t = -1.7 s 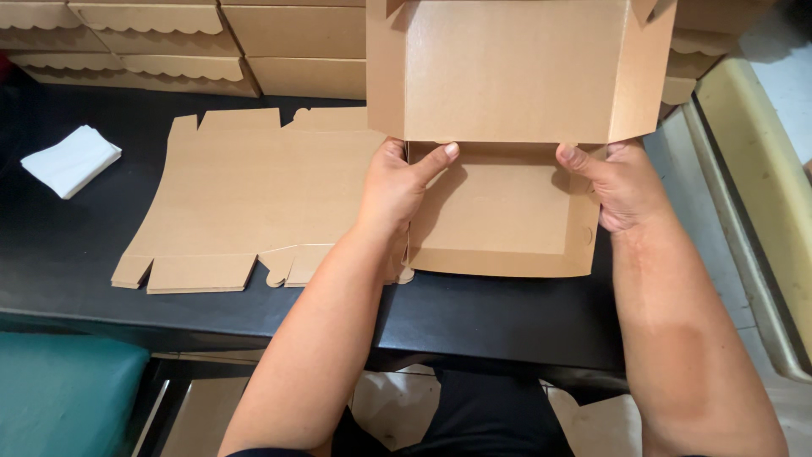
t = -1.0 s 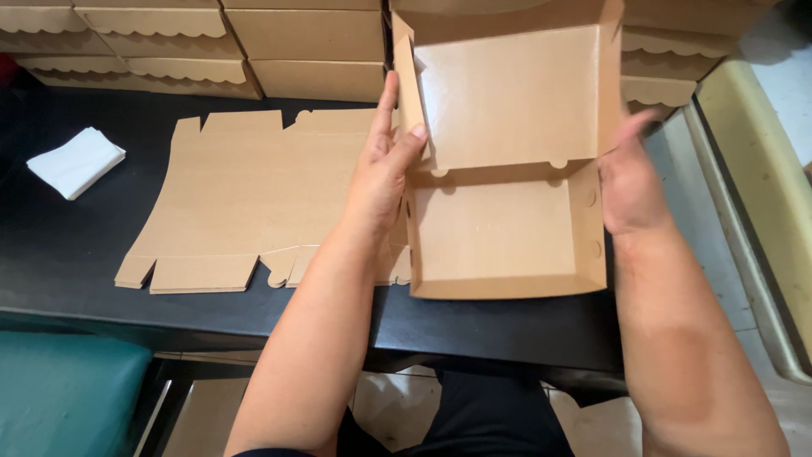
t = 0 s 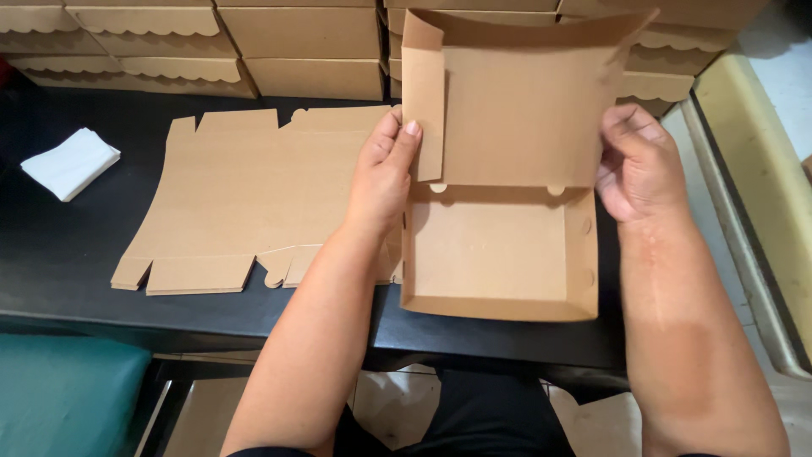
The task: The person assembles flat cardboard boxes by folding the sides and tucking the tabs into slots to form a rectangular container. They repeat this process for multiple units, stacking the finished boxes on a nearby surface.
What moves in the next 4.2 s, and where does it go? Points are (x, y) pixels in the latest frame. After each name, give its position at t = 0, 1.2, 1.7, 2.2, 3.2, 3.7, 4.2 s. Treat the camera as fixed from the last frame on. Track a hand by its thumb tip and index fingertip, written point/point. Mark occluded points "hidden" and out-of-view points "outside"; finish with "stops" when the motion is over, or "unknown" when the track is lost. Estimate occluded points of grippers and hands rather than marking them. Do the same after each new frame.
brown cardboard box with hinged lid: (502, 178) (564, 176) (543, 171) (539, 168) (526, 163) stops
left hand: (414, 122)/(428, 105) (666, 72)/(655, 55) (638, 106)/(630, 97) (629, 134)/(624, 118) (624, 138)/(605, 136) (626, 143)/(611, 137) (620, 147)/(609, 131)
right hand: (614, 114)/(612, 116) (620, 143)/(685, 104) (619, 151)/(654, 122) (663, 141)/(669, 116) (669, 127)/(661, 117) (671, 128)/(667, 114) (644, 131)/(653, 121)

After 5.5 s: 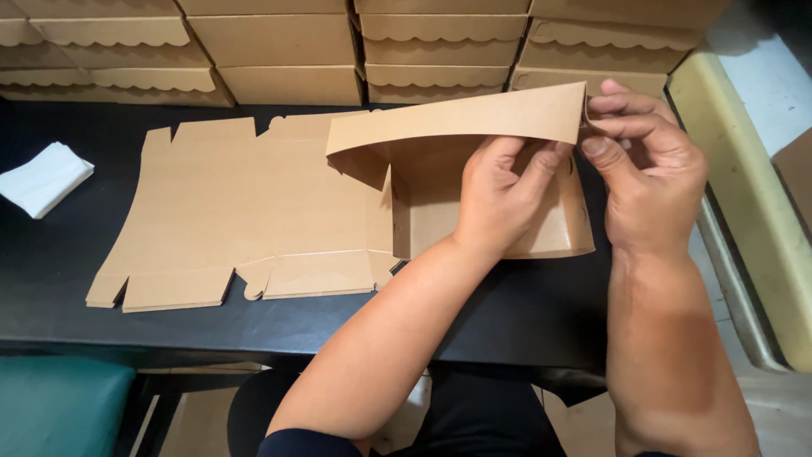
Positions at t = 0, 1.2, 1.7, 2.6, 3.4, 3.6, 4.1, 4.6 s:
brown cardboard box with hinged lid: (472, 168) (500, 167) (573, 164) (566, 177) (576, 162) (576, 160) (578, 158) (583, 160)
left hand: (559, 146)/(558, 124) (590, 185)/(597, 144) (549, 164)/(519, 38) (530, 170)/(538, 133) (543, 140)/(533, 130) stops
right hand: (580, 139)/(596, 129) (628, 111)/(646, 95) (704, 98)/(723, 102) (614, 165)/(604, 124) (596, 134)/(608, 128) (583, 133)/(598, 125) (563, 145)/(570, 132) (569, 145)/(566, 140)

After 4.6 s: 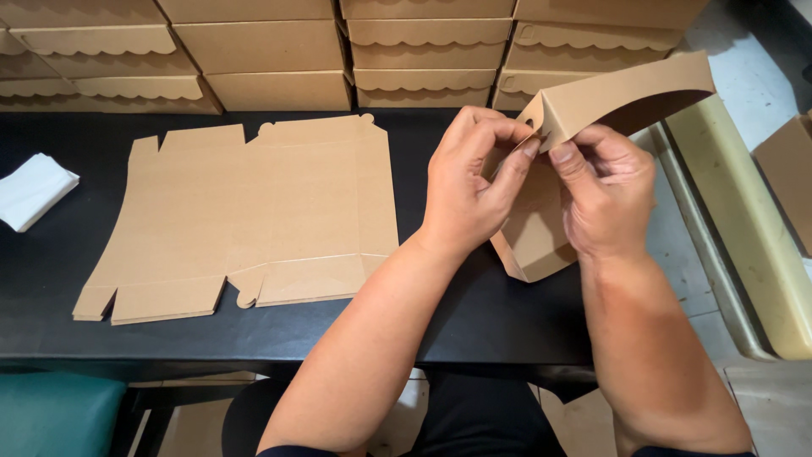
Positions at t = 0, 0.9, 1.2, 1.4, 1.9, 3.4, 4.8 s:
brown cardboard box with hinged lid: (574, 159) (588, 174) (587, 171) (586, 171) (584, 166) (591, 171) (595, 174)
left hand: (533, 145)/(525, 134) (529, 153)/(522, 145) (531, 151)/(520, 144) (531, 157)/(518, 145) (532, 148)/(515, 141) (530, 154)/(519, 150) (525, 147)/(533, 103)
right hand: (559, 145)/(557, 141) (545, 156)/(552, 139) (555, 149)/(552, 137) (552, 151)/(548, 135) (551, 155)/(553, 137) (542, 153)/(548, 139) (537, 149)/(536, 123)

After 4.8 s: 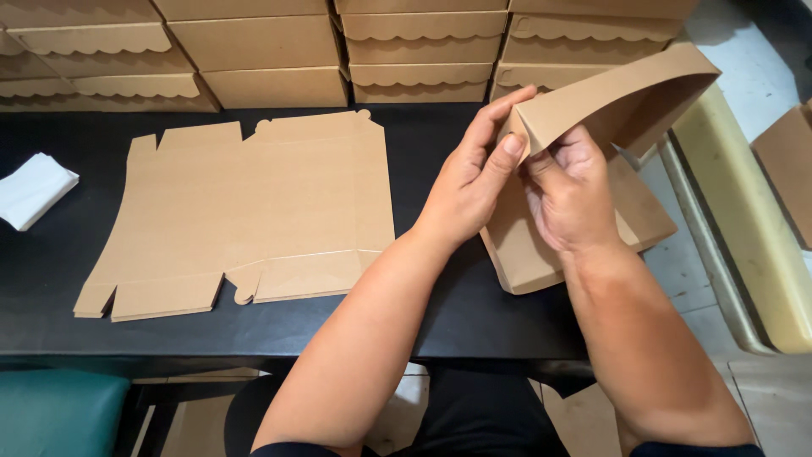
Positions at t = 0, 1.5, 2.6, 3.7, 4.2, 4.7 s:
brown cardboard box with hinged lid: (590, 165) (582, 143) (483, 148) (465, 184) (465, 187) (458, 186)
left hand: (518, 140)/(527, 95) (509, 160)/(484, 132) (394, 145)/(382, 117) (376, 174)/(379, 145) (349, 153)/(355, 141) (364, 156)/(353, 136)
right hand: (532, 141)/(531, 115) (600, 114)/(607, 106) (551, 129)/(557, 107) (539, 167)/(526, 139) (546, 158)/(519, 140) (538, 165)/(528, 118)

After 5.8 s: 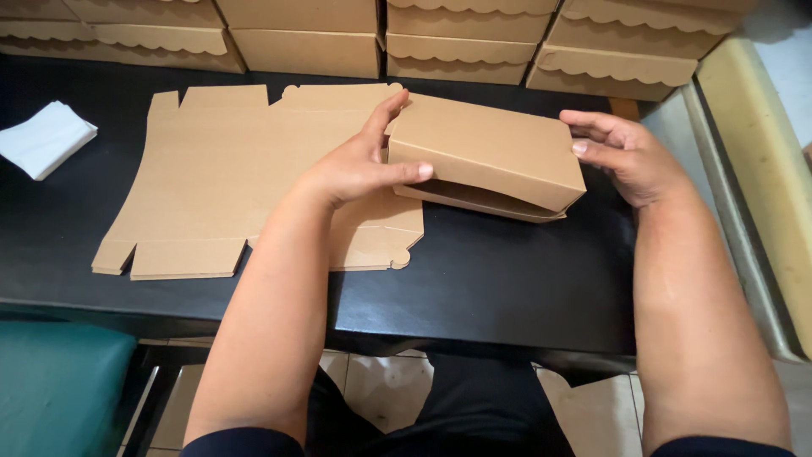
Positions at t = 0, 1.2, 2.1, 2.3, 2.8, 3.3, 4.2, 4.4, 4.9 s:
brown cardboard box with hinged lid: (485, 155) (481, 146) (474, 140) (476, 139) (474, 140) (474, 142) (468, 106) (474, 101) (479, 99)
left hand: (427, 174)/(402, 89) (404, 119)/(393, 78) (405, 110)/(389, 84) (405, 111)/(387, 84) (405, 112)/(388, 85) (401, 107)/(390, 90) (451, 154)/(397, 75) (493, 181)/(472, 117) (495, 169)/(500, 146)
right hand: (576, 147)/(563, 118) (581, 128)/(560, 113) (568, 142)/(555, 113) (568, 145)/(555, 114) (568, 145)/(554, 116) (567, 142)/(552, 115) (509, 172)/(524, 127) (506, 169)/(525, 126) (504, 171)/(548, 90)

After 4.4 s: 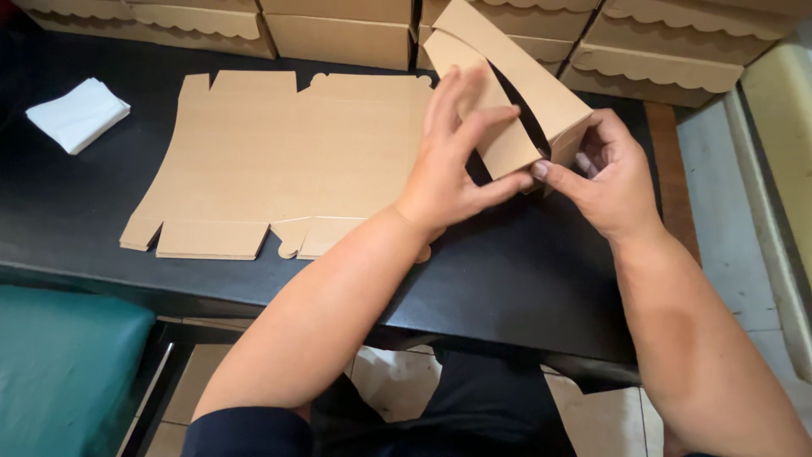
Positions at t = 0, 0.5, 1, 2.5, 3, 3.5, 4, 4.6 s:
brown cardboard box with hinged lid: (510, 94) (516, 92) (518, 89) (512, 92) (528, 93) (505, 132) (513, 132) (515, 129)
left hand: (524, 178)/(508, 110) (528, 166)/(536, 142) (528, 166)/(545, 142) (527, 164)/(528, 132) (513, 167)/(528, 102) (445, 122)/(408, 34) (456, 125)/(429, 58) (458, 120)/(433, 64)
right hand: (538, 166)/(561, 123) (536, 168)/(591, 86) (536, 159)/(566, 123) (543, 156)/(585, 85) (518, 165)/(600, 92) (584, 182)/(611, 85) (603, 163)/(618, 76) (591, 146)/(614, 90)

